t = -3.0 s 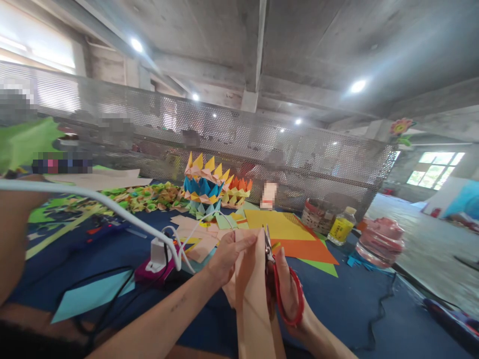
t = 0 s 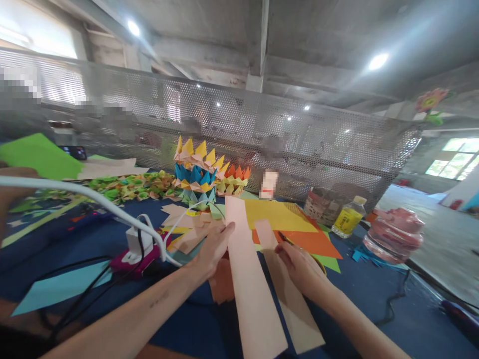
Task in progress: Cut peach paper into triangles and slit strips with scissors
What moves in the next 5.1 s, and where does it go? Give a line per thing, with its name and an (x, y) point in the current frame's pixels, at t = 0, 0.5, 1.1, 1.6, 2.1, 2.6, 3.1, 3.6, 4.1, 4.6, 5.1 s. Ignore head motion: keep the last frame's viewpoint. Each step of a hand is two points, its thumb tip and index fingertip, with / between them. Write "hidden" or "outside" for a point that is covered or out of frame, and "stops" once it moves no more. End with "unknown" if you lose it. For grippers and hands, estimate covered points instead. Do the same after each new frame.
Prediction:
red and yellow scissors: (314, 259) (314, 259) (314, 259) (314, 259) (314, 259) (297, 250) (302, 243) (293, 258) (288, 255) (276, 267) (278, 277)
wide folded peach paper strip: (252, 275) (254, 271) (270, 276) (263, 267) (268, 267) (263, 256) (254, 251) (256, 249) (254, 249) (232, 222) (234, 222)
narrow peach paper strip: (287, 287) (263, 243) stops
right hand: (282, 252)/(276, 255) (254, 291)/(263, 243) (269, 259)/(262, 249) (262, 262)/(261, 249) (267, 257)/(265, 244) (301, 251)/(298, 252) (301, 250)/(301, 239) (272, 258)/(278, 249) (276, 247)/(274, 245) (281, 254)/(266, 258) (286, 255)/(267, 286)

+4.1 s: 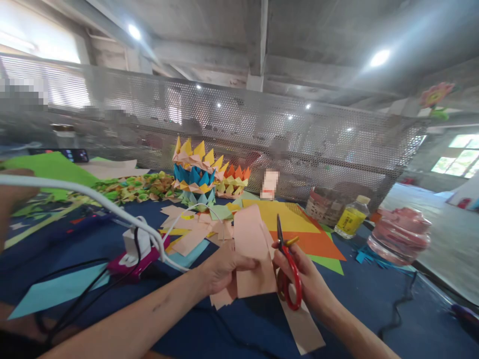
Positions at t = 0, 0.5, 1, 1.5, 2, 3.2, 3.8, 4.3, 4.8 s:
red and yellow scissors: (286, 259) (277, 272) (279, 282) (278, 283) (278, 284) (280, 283) (284, 287) (281, 282) (280, 275)
wide folded peach paper strip: (253, 251) (231, 223) (232, 223) (233, 222) (239, 225) (242, 225) (250, 233) (248, 231) (244, 232)
left hand: (263, 265)/(266, 247) (243, 227)/(242, 222) (242, 227)/(243, 220) (241, 226)/(242, 219) (247, 230)/(249, 221) (253, 243)/(254, 229) (261, 254)/(264, 242) (261, 253)/(263, 241) (249, 231)/(254, 230)
right hand: (276, 249)/(274, 246) (280, 257)/(266, 260) (286, 258)/(267, 290) (285, 258)/(265, 291) (283, 258)/(265, 288) (283, 261)/(267, 278) (288, 260)/(275, 304) (283, 266)/(267, 267) (263, 270)/(262, 254)

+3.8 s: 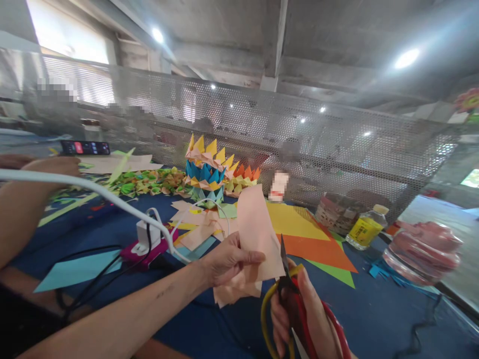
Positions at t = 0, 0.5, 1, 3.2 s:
red and yellow scissors: (292, 294) (289, 288) (288, 281) (281, 284)
wide folded peach paper strip: (258, 234) (256, 232) (251, 233) (246, 234)
left hand: (269, 257)/(271, 245) (269, 256)/(271, 243) (257, 232)/(261, 232) (250, 218)/(253, 214)
right hand: (296, 266)/(281, 310) (291, 271)/(273, 271) (270, 274)/(269, 257) (283, 293)/(270, 266)

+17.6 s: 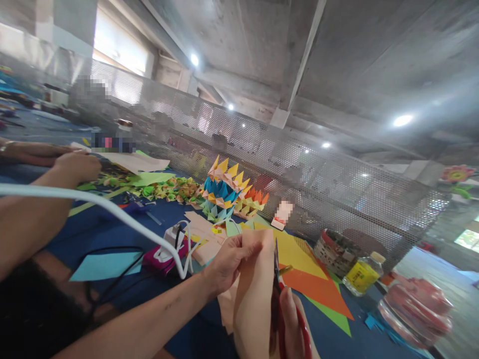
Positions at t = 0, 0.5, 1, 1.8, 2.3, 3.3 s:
red and yellow scissors: (277, 289) (280, 286) (282, 283) (286, 284) (316, 288) hidden
wide folded peach paper strip: (255, 291) (255, 294) (255, 297) (255, 302) (260, 304) (293, 287)
left hand: (265, 243)/(265, 244) (265, 244)/(265, 246) (267, 250)/(269, 251) (269, 256)/(268, 258) (260, 242)/(259, 245) (257, 241)/(253, 242)

